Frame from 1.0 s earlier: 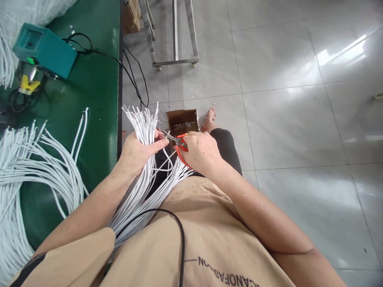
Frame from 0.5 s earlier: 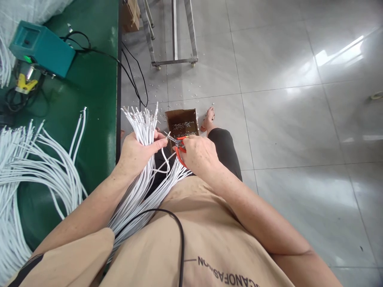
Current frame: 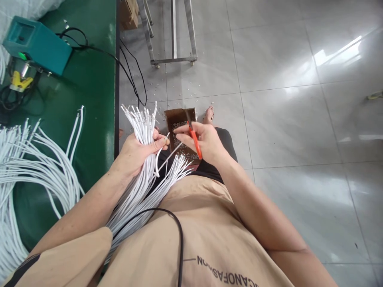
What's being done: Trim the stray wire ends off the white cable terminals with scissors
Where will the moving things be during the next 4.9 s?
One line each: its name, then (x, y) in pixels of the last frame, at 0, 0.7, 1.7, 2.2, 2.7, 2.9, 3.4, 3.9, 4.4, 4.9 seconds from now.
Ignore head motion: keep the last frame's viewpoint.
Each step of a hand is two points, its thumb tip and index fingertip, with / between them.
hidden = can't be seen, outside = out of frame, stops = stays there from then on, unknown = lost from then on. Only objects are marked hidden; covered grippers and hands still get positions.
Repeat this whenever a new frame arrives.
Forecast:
red-handled scissors: (192, 131) (185, 133) (184, 129) (181, 132) (178, 142) (177, 142) (179, 142) (188, 127) (197, 125) (200, 117)
right hand: (174, 138)/(176, 138) (167, 136)/(172, 141) (173, 128)/(172, 134) (169, 135)/(171, 138) (178, 143)/(183, 148) (177, 144)/(183, 148) (175, 145)/(182, 148) (170, 134)/(170, 135) (184, 123)/(182, 133) (182, 116)/(182, 122)

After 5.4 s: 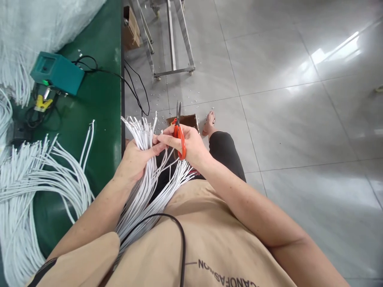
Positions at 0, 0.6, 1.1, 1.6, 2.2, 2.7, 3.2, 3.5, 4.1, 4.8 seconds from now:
red-handled scissors: (178, 129) (180, 136) (176, 142) (176, 145) (182, 133) (182, 134) (179, 135) (184, 136) (175, 141) (177, 143)
right hand: (159, 136)/(165, 137) (173, 138)/(180, 144) (174, 145)/(184, 151) (175, 146)/(183, 150) (168, 137)/(166, 139) (168, 137)/(167, 139) (168, 140)/(166, 140) (171, 138)/(170, 142) (177, 140)/(181, 144) (176, 143)/(183, 149)

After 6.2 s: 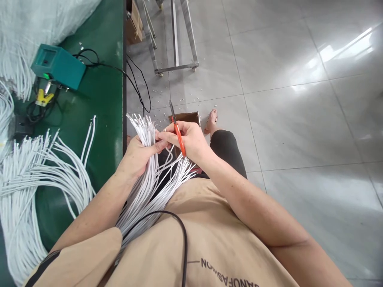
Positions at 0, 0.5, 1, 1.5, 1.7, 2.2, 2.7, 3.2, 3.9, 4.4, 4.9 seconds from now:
red-handled scissors: (177, 129) (179, 136) (177, 140) (178, 140) (182, 129) (182, 126) (172, 148) (178, 139) (180, 139) (181, 140) (190, 125)
left hand: (169, 142)/(165, 139) (165, 139)/(158, 137) (167, 140)/(158, 137) (166, 140)/(158, 138) (166, 140)/(159, 138) (168, 142)/(160, 141) (165, 139)/(158, 137) (165, 138)/(157, 137) (165, 139)/(159, 131) (165, 140)/(158, 135) (164, 138)/(157, 130)
right hand: (158, 134)/(166, 138) (176, 137)/(184, 144) (177, 141)/(184, 146) (178, 143)/(186, 145) (174, 133)/(175, 137) (166, 135)/(167, 138) (163, 145)/(169, 150) (181, 134)/(185, 139) (181, 135)/(187, 139) (183, 136)/(189, 143) (178, 127)/(184, 134)

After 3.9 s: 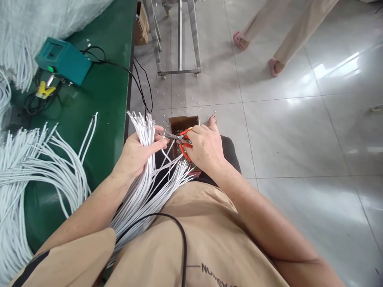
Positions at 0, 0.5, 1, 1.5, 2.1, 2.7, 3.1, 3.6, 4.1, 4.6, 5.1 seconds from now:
red-handled scissors: (182, 141) (183, 142) (193, 128) (194, 124) (182, 131) (175, 141) (176, 143) (188, 134) (185, 133) (181, 137) (176, 131)
right hand: (183, 137)/(188, 141) (185, 138)/(191, 145) (182, 129)/(186, 137) (187, 125)/(187, 130) (172, 132)/(180, 141) (174, 142)/(183, 148) (176, 142)/(182, 148) (175, 136)/(175, 137) (172, 136)/(173, 140) (170, 132)/(173, 137) (173, 129)/(179, 138)

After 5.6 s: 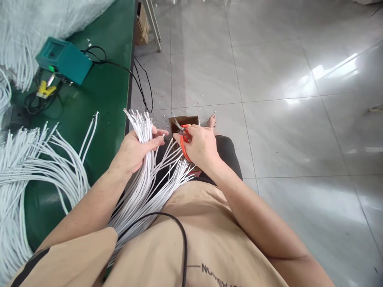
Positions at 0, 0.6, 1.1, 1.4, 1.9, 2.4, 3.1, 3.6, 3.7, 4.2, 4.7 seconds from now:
red-handled scissors: (184, 135) (174, 144) (176, 144) (176, 143) (184, 134) (179, 143) (180, 142) (181, 140) (190, 132) (176, 138) (171, 127)
right hand: (175, 135)/(184, 144) (170, 143)/(180, 149) (171, 143)/(181, 152) (171, 141)/(181, 149) (169, 135)/(172, 139) (169, 144)/(174, 148) (185, 139)/(185, 144) (184, 135)/(187, 143) (183, 129)/(186, 138) (172, 138)/(174, 144) (161, 127)/(166, 136)

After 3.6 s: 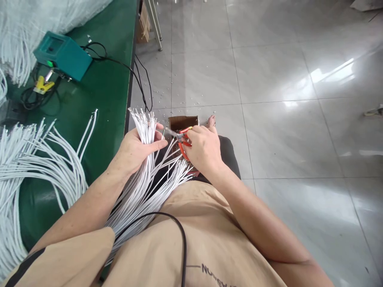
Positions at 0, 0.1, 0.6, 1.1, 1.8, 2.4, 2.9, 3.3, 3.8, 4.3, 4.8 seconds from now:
red-handled scissors: (182, 140) (191, 131) (176, 137) (172, 126) (173, 139) (174, 140) (185, 133) (183, 131) (186, 131) (176, 144) (175, 132)
left hand: (169, 141)/(163, 129) (168, 143)/(164, 128) (160, 137)/(162, 133) (165, 135)/(159, 131) (166, 140)/(154, 131) (163, 138)/(155, 132) (165, 137)/(157, 133) (168, 140)/(158, 133) (166, 141)/(158, 135) unknown
right hand: (184, 134)/(188, 142) (184, 129)/(187, 137) (172, 137)/(174, 144) (162, 126)/(167, 135) (172, 141)/(180, 148) (174, 142)/(180, 149) (176, 134)/(175, 137) (171, 134)/(166, 134) (171, 134)/(169, 134) (167, 140)/(166, 141) (166, 129)/(163, 132)

